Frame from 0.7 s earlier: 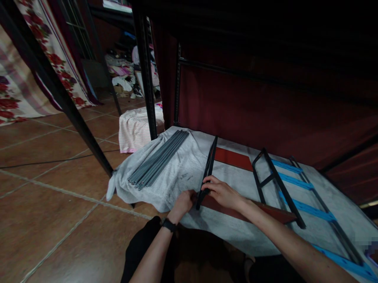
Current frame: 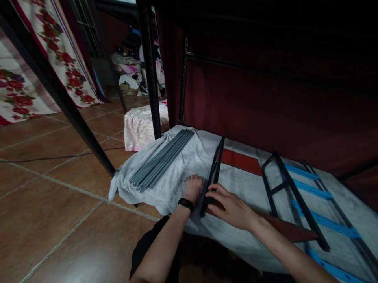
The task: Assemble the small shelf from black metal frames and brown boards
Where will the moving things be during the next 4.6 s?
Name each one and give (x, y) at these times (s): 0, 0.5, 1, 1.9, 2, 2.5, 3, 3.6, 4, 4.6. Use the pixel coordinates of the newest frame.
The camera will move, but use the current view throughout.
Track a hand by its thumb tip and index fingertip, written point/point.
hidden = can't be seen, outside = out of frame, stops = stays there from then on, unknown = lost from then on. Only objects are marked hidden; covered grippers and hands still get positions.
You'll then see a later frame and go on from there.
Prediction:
brown wooden board: (266, 223) (266, 223) (270, 234) (257, 226) (257, 227) (256, 226) (258, 225) (263, 226) stops
left hand: (198, 183)/(201, 183) (203, 188)/(203, 188) (201, 191)/(205, 188) (204, 191)/(204, 188) (204, 190)/(203, 188) (207, 192)/(206, 191) stops
right hand: (212, 207)/(205, 199) (211, 202)/(208, 192) (211, 203)/(210, 190) (212, 205)/(209, 188) (212, 206)/(209, 188) (213, 206)/(211, 187) (219, 200)/(216, 198) stops

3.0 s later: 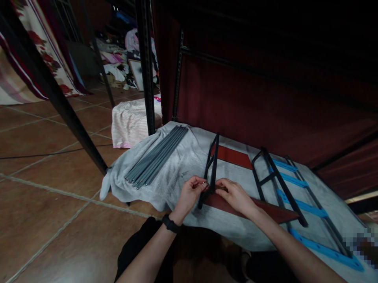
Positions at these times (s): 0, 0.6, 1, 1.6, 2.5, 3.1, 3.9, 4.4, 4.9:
right hand: (218, 190)/(215, 189) (218, 191)/(215, 188) (218, 190)/(215, 188) (218, 190)/(215, 187) (217, 191)/(209, 180) (211, 195)/(209, 178) (211, 195)/(209, 178) (211, 194)/(209, 178) (217, 193)/(216, 185)

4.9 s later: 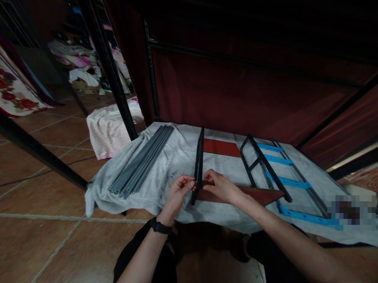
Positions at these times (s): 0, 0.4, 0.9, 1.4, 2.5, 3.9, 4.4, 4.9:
right hand: (204, 188)/(202, 180) (205, 186)/(200, 184) (204, 187)/(200, 177) (198, 191)/(195, 178) (198, 191)/(195, 175) (198, 191)/(196, 174) stops

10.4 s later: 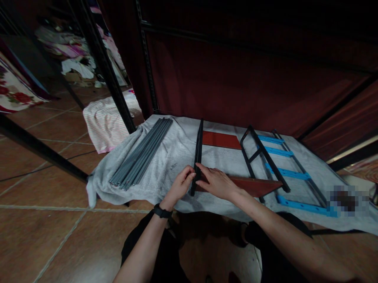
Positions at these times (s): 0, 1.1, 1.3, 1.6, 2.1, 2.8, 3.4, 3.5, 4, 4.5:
black metal side frame: (198, 155) (199, 155) (199, 154) (199, 154) (204, 152) (213, 147) (216, 146) (217, 145) stops
brown wooden board: (241, 186) (241, 186) (241, 186) (241, 185) (233, 184) (239, 183) (244, 182) (236, 183) (235, 183) (244, 181)
left hand: (195, 174)/(194, 178) (195, 173)/(194, 178) (196, 173)/(194, 178) (196, 173)/(194, 178) (198, 171)/(196, 168) (203, 167)/(199, 158) stops
right hand: (198, 182)/(195, 164) (198, 182)/(196, 164) (198, 182)/(196, 164) (198, 183)/(196, 164) (232, 184)/(229, 171) (263, 186)/(258, 174) (286, 184)/(279, 174) (299, 180)/(291, 175) (292, 180)/(285, 182) (288, 181)/(283, 185)

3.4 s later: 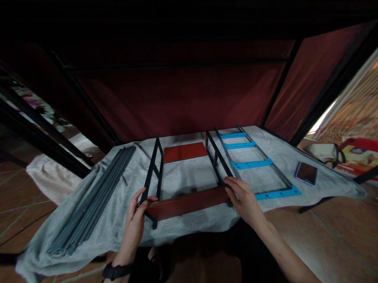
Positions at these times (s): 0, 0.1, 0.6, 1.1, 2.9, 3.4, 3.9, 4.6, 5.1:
left hand: (147, 200)/(144, 189) (147, 200)/(145, 189) (148, 199)/(146, 189) (147, 200)/(145, 190) (137, 199)/(138, 197) (126, 184)/(127, 186) (184, 139)/(186, 138) (192, 145)/(190, 145) (193, 142)/(191, 143)
right hand: (230, 189)/(224, 180) (242, 180)/(239, 175) (238, 181)/(236, 184) (237, 183)/(236, 186) (224, 152)/(223, 150) (222, 146)/(221, 147) (217, 153)/(215, 155) (219, 160)/(212, 157) (213, 161)/(210, 156)

